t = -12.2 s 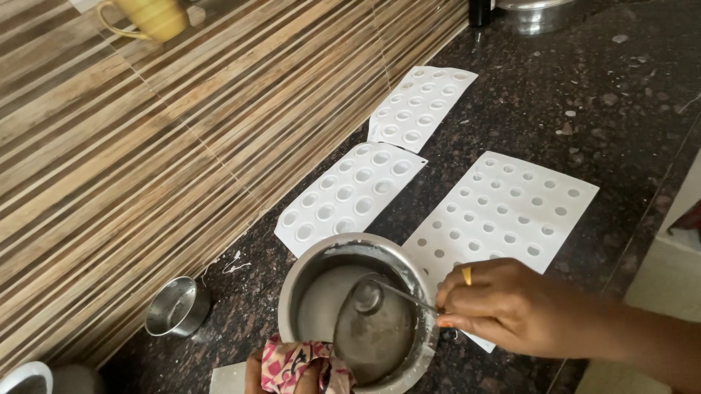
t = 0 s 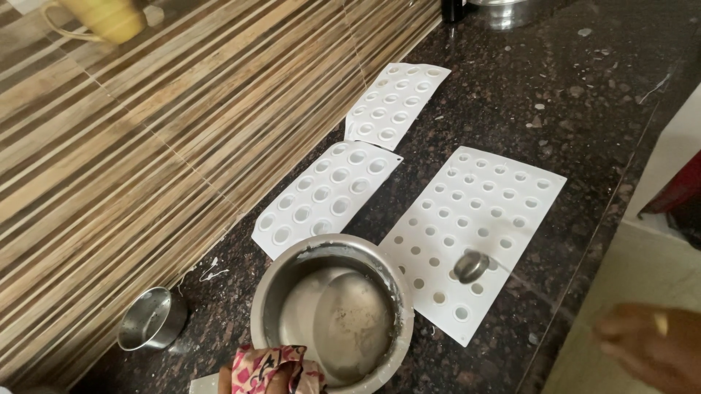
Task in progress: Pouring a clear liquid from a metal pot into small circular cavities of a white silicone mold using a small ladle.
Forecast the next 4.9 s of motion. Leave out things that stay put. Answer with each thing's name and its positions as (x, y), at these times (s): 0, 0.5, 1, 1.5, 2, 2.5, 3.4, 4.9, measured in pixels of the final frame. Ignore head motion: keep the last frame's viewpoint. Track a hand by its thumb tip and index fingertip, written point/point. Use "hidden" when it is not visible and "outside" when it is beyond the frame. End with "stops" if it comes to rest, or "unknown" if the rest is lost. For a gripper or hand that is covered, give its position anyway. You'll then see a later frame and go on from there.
small steel ladle: (526, 287) (406, 317) (394, 315) (389, 280) (386, 257) (436, 191) (453, 211) (446, 209)
wide-rimmed metal pot: hidden hidden (358, 315) (361, 311) (344, 309) (329, 308) (301, 362) (328, 328)
pink patterned cloth: hidden hidden (303, 370) (307, 362) (288, 360) (274, 358) outside (260, 386)
right hand: (601, 350)/(600, 345) (450, 354)/(464, 354) (420, 356)/(433, 352) (410, 253)/(415, 263) (408, 211)/(420, 232) (486, 138)/(489, 157) (480, 185)/(481, 194) (473, 207)/(472, 208)

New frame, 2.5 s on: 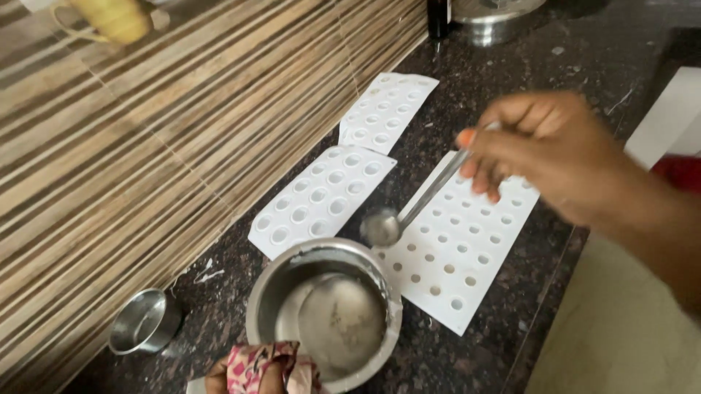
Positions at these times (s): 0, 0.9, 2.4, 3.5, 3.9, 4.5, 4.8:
small steel ladle: (427, 195) (442, 216) (435, 215) (433, 219) stops
wide-rimmed metal pot: (324, 315) (296, 372) (324, 333) stops
pink patterned cloth: (269, 368) outside (259, 392) (262, 387) stops
left hand: (280, 354)/(256, 355) outside (262, 378)/(228, 360) (262, 375)/(238, 359) (261, 373)/(236, 357) stops
right hand: (470, 146)/(473, 163) (466, 192)/(467, 200) (460, 212)/(459, 213) (459, 220)/(461, 221) (460, 223)/(462, 223) (462, 229)/(461, 228) (461, 234)/(461, 232)

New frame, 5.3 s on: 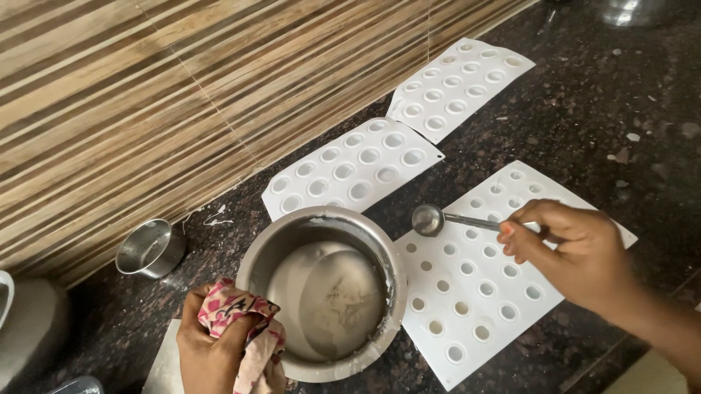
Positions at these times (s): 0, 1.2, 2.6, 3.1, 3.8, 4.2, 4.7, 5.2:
small steel ladle: (469, 221) (497, 250) (493, 261) (496, 265) (489, 274) (488, 276) (433, 273) (370, 303)
left hand: (248, 315)/(233, 294) (250, 312)/(234, 289) (252, 311)/(235, 289) (252, 310)/(237, 289) (251, 309)/(236, 288) (252, 309)/(235, 286) (258, 313)/(237, 290) (263, 321)/(241, 293)
right hand: (512, 236)/(508, 231) (536, 283)/(539, 280) (535, 317)/(545, 313) (537, 328)/(550, 328) (540, 367)/(534, 344) (538, 372)/(534, 349) (492, 297)/(489, 302) (395, 358)/(407, 357)

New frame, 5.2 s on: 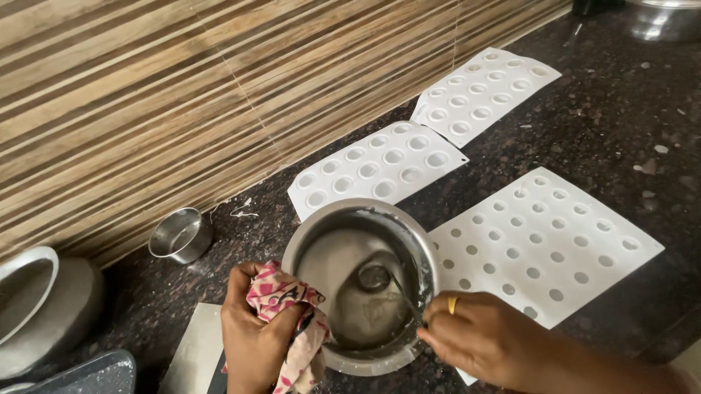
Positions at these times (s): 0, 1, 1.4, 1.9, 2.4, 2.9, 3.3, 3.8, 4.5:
small steel ladle: (401, 291) (550, 226) (540, 238) (538, 248) (539, 255) (542, 260) (541, 266) (544, 271) (575, 287)
pink patterned cloth: (291, 314) (288, 304) (288, 303) (288, 303) (288, 304) (288, 303) (286, 303) (286, 304) (279, 305)
right hand: (424, 345)/(437, 344) (618, 194)/(615, 210) (590, 240)/(580, 245) (582, 268)/(578, 266) (588, 288)/(586, 283) (591, 298)/(588, 294) (590, 308)/(591, 306) (594, 316)/(590, 313) (660, 328)/(642, 317)

